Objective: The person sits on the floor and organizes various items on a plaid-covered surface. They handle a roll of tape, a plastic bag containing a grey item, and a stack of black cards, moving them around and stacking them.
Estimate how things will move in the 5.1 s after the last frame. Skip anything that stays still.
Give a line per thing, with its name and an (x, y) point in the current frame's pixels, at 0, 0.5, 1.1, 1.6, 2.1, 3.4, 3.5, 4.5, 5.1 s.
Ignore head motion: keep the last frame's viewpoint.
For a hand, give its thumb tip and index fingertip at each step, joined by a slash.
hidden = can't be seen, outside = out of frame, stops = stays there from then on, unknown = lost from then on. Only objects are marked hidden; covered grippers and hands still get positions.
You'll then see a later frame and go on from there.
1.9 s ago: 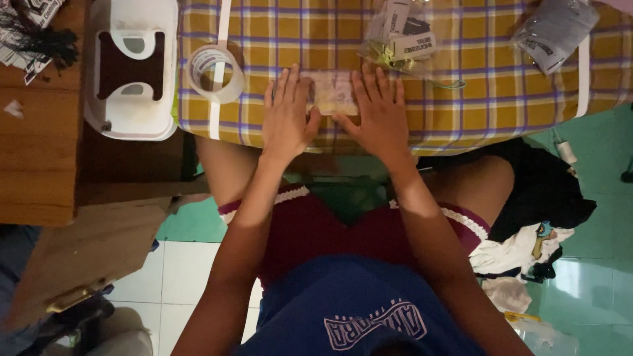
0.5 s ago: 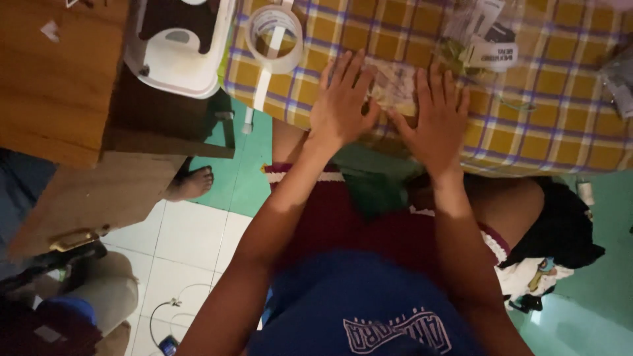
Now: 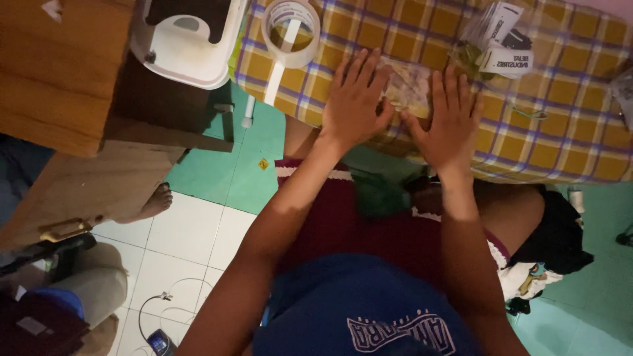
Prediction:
small clear plastic pouch: (405, 87) (407, 86) (407, 87) (408, 87) (405, 86) (417, 96) (416, 99) (407, 86) (409, 82)
left hand: (386, 98)/(389, 71) (388, 98)/(388, 70) (387, 98)/(388, 71) (389, 99)/(388, 72) (386, 97)/(385, 69) (388, 105)/(399, 79) (387, 102)/(397, 76) (382, 92)/(385, 54) (387, 72)/(376, 63)
right hand: (403, 111)/(435, 72) (403, 112)/(436, 72) (404, 112)/(435, 73) (404, 111)/(435, 73) (402, 110)/(433, 70) (412, 122)/(438, 86) (414, 120)/(437, 87) (401, 121)/(428, 81) (399, 123)/(422, 81)

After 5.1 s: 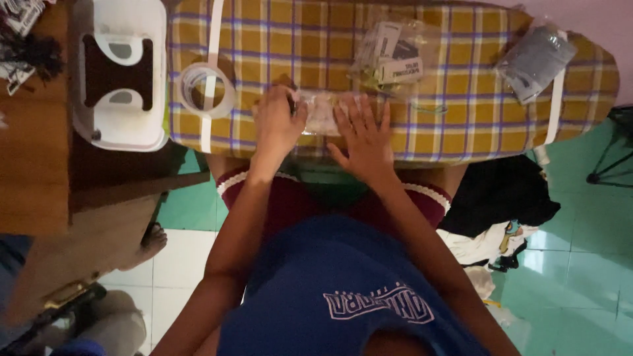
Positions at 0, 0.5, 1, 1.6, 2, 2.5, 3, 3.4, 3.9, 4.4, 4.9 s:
small clear plastic pouch: (324, 112) (337, 112) (337, 111) (330, 154) (345, 151) (362, 146) (340, 118) (340, 114) (335, 119) (306, 111) (252, 56)
left hand: (303, 108)/(293, 101) (317, 114)/(309, 93) (324, 112)/(317, 97) (326, 172)/(326, 129) (343, 182)/(346, 161) (356, 153)/(355, 154) (339, 131)/(337, 127) (338, 133)/(330, 133) (330, 113)/(315, 87) (252, 70)/(259, 65) (218, 49)/(206, 60)
right hand: (327, 146)/(334, 109) (321, 149)/(328, 110) (338, 132)/(335, 108) (338, 158)/(334, 136) (358, 173)/(350, 170) (373, 145)/(374, 143) (353, 115)/(356, 111) (351, 115)/(357, 96) (347, 113)/(350, 110) (321, 99)/(321, 96) (268, 44)/(266, 41)

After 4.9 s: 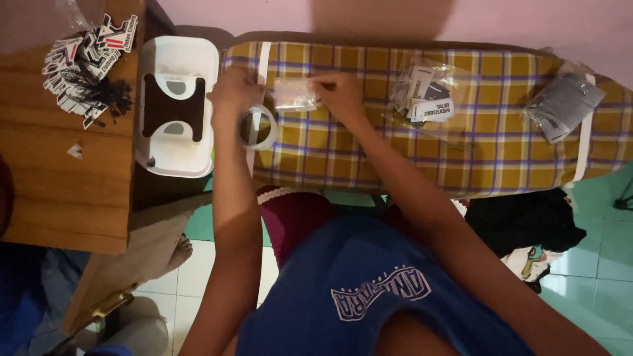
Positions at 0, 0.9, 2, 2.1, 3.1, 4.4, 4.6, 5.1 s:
small clear plastic pouch: (295, 95) (261, 79) stops
clear bag of white tags: (425, 94) (425, 94) (431, 96) (431, 97) (428, 94) (391, 102) (386, 104) (372, 102)
green rubber band: (457, 141) (457, 141) (472, 148) (521, 144) (529, 132) stops
stack of black tags: hidden hidden hidden hidden (437, 101) (401, 109) (400, 110) (430, 111)
left hand: (263, 88)/(252, 97) (239, 77)/(246, 86) (413, 106)/(404, 71) (411, 105)/(407, 76) (404, 111)/(406, 84) (387, 96)/(370, 58) (379, 99)/(380, 70) (356, 92)/(355, 80)
right hand: (310, 85)/(308, 82) (275, 69)/(273, 69) (484, 155)/(482, 149) (520, 147)/(526, 134) (453, 103)/(461, 91) (406, 109)/(408, 91) (401, 115)/(407, 92) (434, 110)/(445, 91)

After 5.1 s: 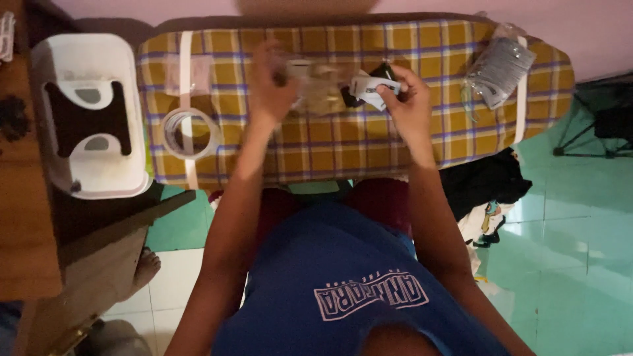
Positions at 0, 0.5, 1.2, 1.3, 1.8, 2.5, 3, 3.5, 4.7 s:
clear bag of white tags: (312, 85) (265, 77) stops
stack of black tags: (372, 89) (375, 103) (377, 102) (380, 102) (378, 101) (371, 106) (364, 112) (364, 112) (325, 74)
left hand: (291, 78)/(287, 64) (305, 88)/(300, 65) (367, 125)/(365, 110) (365, 123)/(363, 110) (364, 123)/(362, 91) (358, 121)/(357, 109) (348, 147)/(331, 103) (347, 144)/(333, 105) (330, 69)/(336, 73)
right hand: (376, 87)/(384, 66) (373, 121)/(381, 95) (403, 101)/(398, 94) (403, 102)/(402, 92) (387, 100)/(383, 82) (372, 125)/(367, 86) (364, 135)/(402, 88) (360, 138)/(391, 88) (350, 92)/(355, 78)

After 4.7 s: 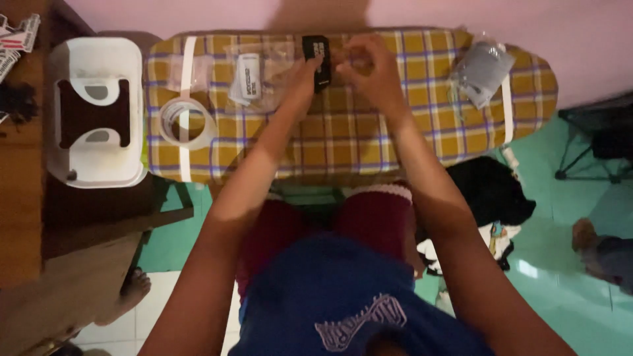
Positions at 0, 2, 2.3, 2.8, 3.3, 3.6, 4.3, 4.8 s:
stack of black tags: (316, 61) (336, 38) (324, 32) (326, 27) (329, 19) (329, 26) (317, 26) (325, 15)
black printed tag: hidden (353, 38) (377, 29) (357, 50) (358, 48) (358, 48) hidden hidden
black printed tag: hidden hidden hidden hidden (344, 11) (352, 22) (357, 45) (357, 45)
left hand: (320, 55)/(328, 64) (336, 16)/(335, 16) (334, 14)/(328, 11) (336, 19)/(323, 8) (349, 16)/outside (335, 12)/(329, 13) (319, 4)/(325, 12) (333, 1)/(337, 2)
right hand: (337, 67)/(342, 53) (386, 28)/(392, 40) (386, 21)/(384, 28) (355, 40)/(365, 29) (346, 21)/(356, 14) (374, 16)/(380, 21) (364, 27)/(364, 27) (359, 9)/(363, 6)

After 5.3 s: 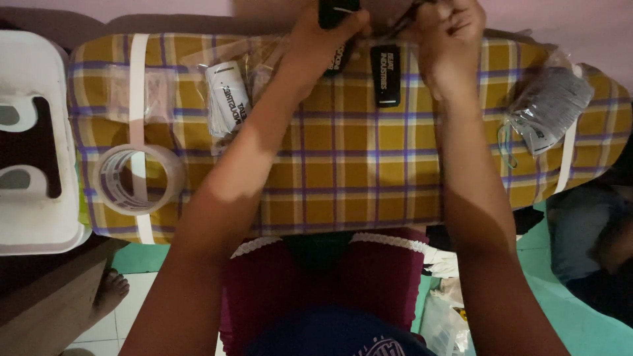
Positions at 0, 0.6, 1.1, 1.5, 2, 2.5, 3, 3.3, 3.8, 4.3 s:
stack of black tags: (337, 34) (334, 36) (343, 37) (337, 35) (333, 33) (335, 34) (344, 37) (347, 43) stops
black printed tag: (404, 20) (389, 77) (390, 79) (390, 79) hidden hidden hidden hidden hidden hidden
black printed tag: hidden hidden (357, 45) (417, 43) (389, 77) (392, 77) (391, 79) (391, 79) (391, 79) hidden
black printed tag: hidden hidden hidden hidden hidden hidden hidden (355, 55) (397, 59) (399, 76)
left hand: (365, 16)/(360, 14) outside/(357, 5) (366, 20)/outside outside/(360, 9) outside/(350, 8) outside/(349, 4) (359, 18)/(344, 2) (372, 31)/(357, 24) (363, 21)/(349, 4) (364, 20)/(351, 2)
right hand: (421, 4)/(420, 9) (387, 56)/(394, 47) (371, 34)/(378, 14) (426, 11)/(430, 16) (386, 55)/(394, 47) (393, 53)/(393, 39) (381, 29)/(390, 19) (370, 40)/(377, 26) (373, 63)/(384, 47) (399, 53)/(402, 32)

